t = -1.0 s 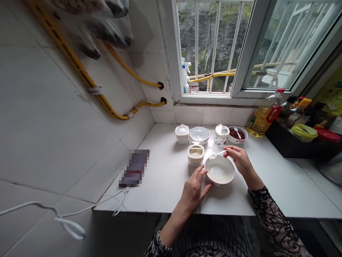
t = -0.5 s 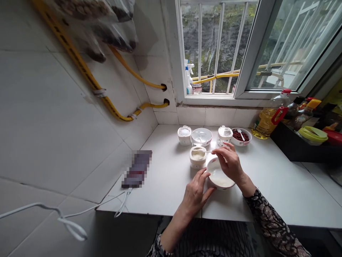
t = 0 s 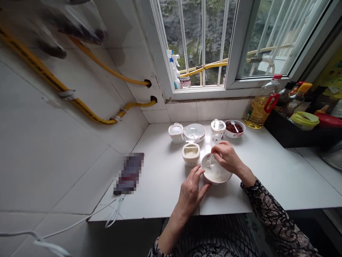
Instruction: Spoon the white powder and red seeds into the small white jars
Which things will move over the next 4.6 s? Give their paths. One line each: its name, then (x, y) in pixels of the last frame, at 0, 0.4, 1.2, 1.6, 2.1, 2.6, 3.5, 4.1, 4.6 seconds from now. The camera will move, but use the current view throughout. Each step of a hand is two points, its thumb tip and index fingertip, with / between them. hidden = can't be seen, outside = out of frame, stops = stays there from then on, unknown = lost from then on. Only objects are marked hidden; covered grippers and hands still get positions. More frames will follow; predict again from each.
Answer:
small white plastic spoon: (211, 158) (212, 161) (200, 146) (213, 153) (213, 161) (213, 159) (213, 155) (213, 159) (211, 153)
right hand: (215, 152)/(212, 156) (217, 152)/(214, 156) (210, 144)/(206, 146) (220, 146)/(216, 148) (218, 152)/(215, 156) (220, 149)/(217, 151) (218, 148)/(214, 151) (219, 150)/(216, 151) (219, 145)/(217, 146)

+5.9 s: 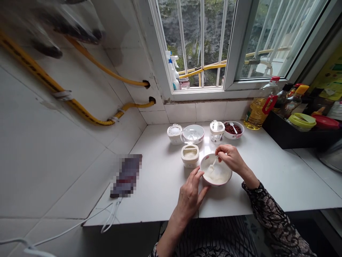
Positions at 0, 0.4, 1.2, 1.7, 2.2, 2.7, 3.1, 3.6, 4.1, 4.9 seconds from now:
small white plastic spoon: (214, 163) (212, 164) (213, 160) (198, 148) (212, 158) (212, 162) (213, 160) (213, 160) (209, 150) (213, 164)
right hand: (219, 154)/(216, 158) (216, 155)/(212, 159) (220, 150)/(216, 153) (208, 147)/(203, 149) (218, 151)/(215, 154) (218, 152)/(215, 155) (221, 150)/(217, 152) (220, 150)/(217, 151) (215, 142)/(213, 143) (216, 156)/(214, 161)

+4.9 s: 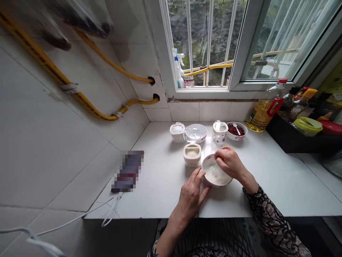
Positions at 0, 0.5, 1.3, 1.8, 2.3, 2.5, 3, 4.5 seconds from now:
small white plastic spoon: (215, 164) (216, 163) (215, 162) (214, 156) (199, 150) (209, 151) (213, 164) (211, 154)
right hand: (218, 156)/(216, 162) (223, 153)/(219, 155) (222, 152)/(220, 154) (222, 148)/(220, 149) (209, 150)/(203, 152) (220, 147)/(215, 148) (219, 156)/(215, 160) (221, 147)/(218, 147)

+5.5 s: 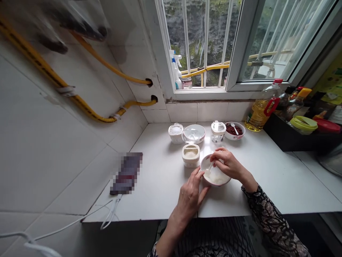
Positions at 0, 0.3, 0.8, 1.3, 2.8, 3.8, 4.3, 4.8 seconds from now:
small white plastic spoon: (211, 166) (211, 167) (214, 162) (213, 158) (215, 164) (215, 162) (204, 145) (213, 155)
right hand: (215, 158)/(211, 163) (215, 159)/(211, 164) (222, 152)/(218, 155) (221, 149)/(219, 151) (221, 153)/(219, 156) (221, 151)/(219, 153) (214, 145)/(211, 146) (222, 148)/(217, 150)

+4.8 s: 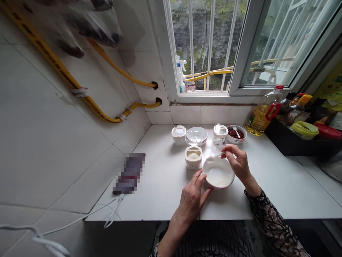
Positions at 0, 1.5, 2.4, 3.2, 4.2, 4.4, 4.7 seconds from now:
small white plastic spoon: (215, 157) (213, 157) (213, 165) (217, 164) (204, 151) (217, 159) (221, 172)
right hand: (224, 151)/(220, 153) (222, 150)/(220, 151) (219, 159)/(215, 163) (224, 155)/(221, 157) (215, 152)/(209, 153) (225, 154)/(221, 155) (225, 164)/(223, 169)

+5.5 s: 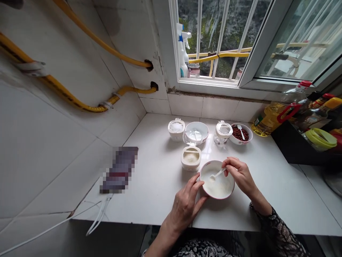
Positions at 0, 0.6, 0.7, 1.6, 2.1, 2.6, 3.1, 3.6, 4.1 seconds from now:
small white plastic spoon: (217, 174) (213, 163) (210, 160) (211, 170) (213, 177) (213, 178) (216, 173) stops
right hand: (226, 165)/(222, 170) (224, 155)/(222, 158) (222, 153)/(219, 155) (223, 169)/(216, 172) (222, 171)/(218, 176) (222, 171)/(218, 176) (226, 165)/(223, 170) (222, 169)/(218, 174) (227, 163)/(224, 168)

